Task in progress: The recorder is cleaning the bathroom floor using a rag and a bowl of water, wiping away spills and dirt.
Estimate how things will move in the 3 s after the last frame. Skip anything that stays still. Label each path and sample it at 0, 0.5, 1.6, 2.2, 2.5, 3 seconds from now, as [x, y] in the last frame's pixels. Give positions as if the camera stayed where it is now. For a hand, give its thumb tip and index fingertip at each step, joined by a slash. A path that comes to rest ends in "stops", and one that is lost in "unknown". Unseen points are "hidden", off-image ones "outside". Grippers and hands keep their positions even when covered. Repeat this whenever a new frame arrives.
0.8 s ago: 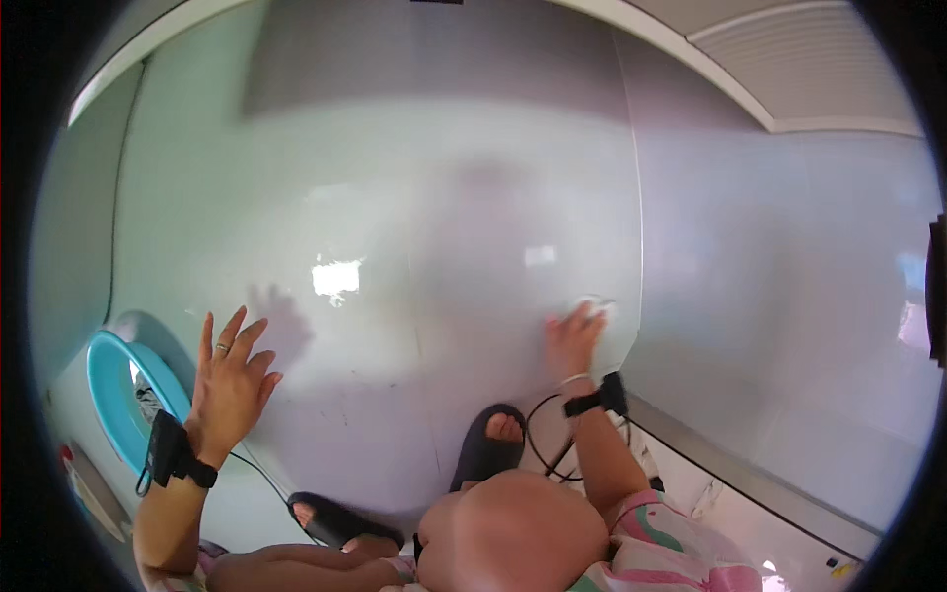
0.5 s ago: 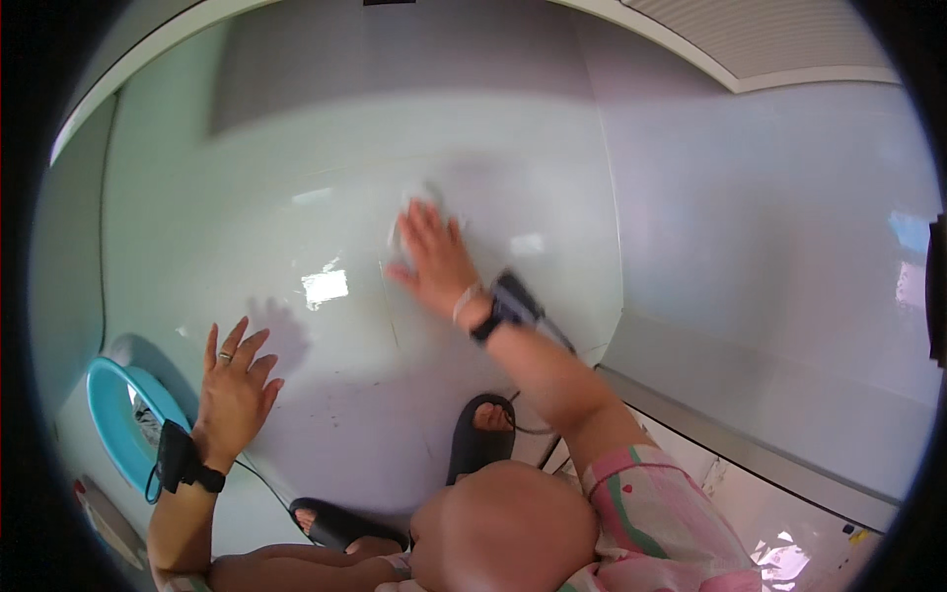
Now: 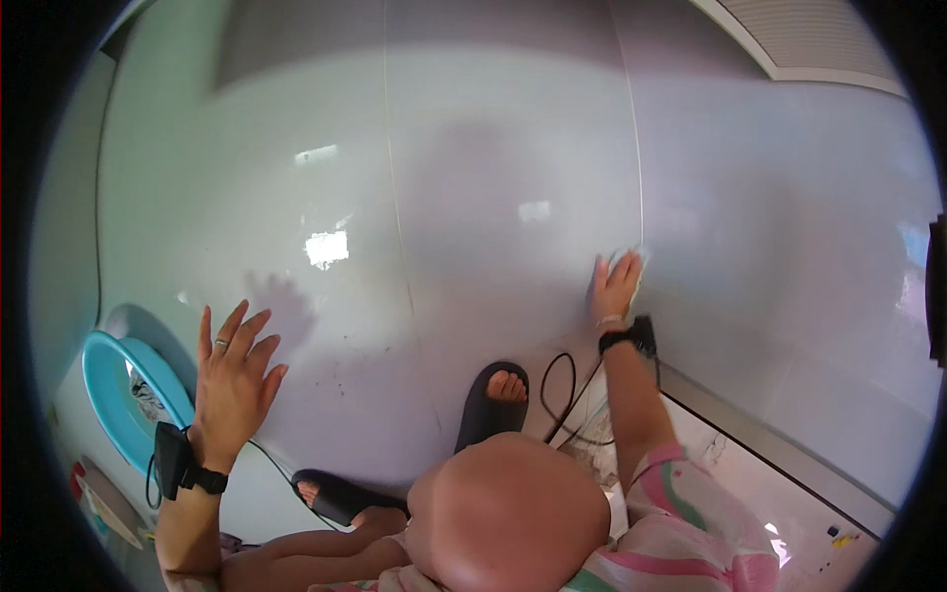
white rag: [627, 274] [395, 275] [746, 299] [639, 261] [645, 286] [612, 306]
left hand: [276, 369]/[274, 342] [267, 371]/[264, 345] [269, 371]/[266, 340] [269, 385]/[267, 348] stops
right hand: [602, 262]/[633, 252] [406, 303]/[399, 264] [749, 312]/[750, 304] [635, 264]/[635, 269] [641, 281]/[640, 287] [609, 318]/[613, 314]

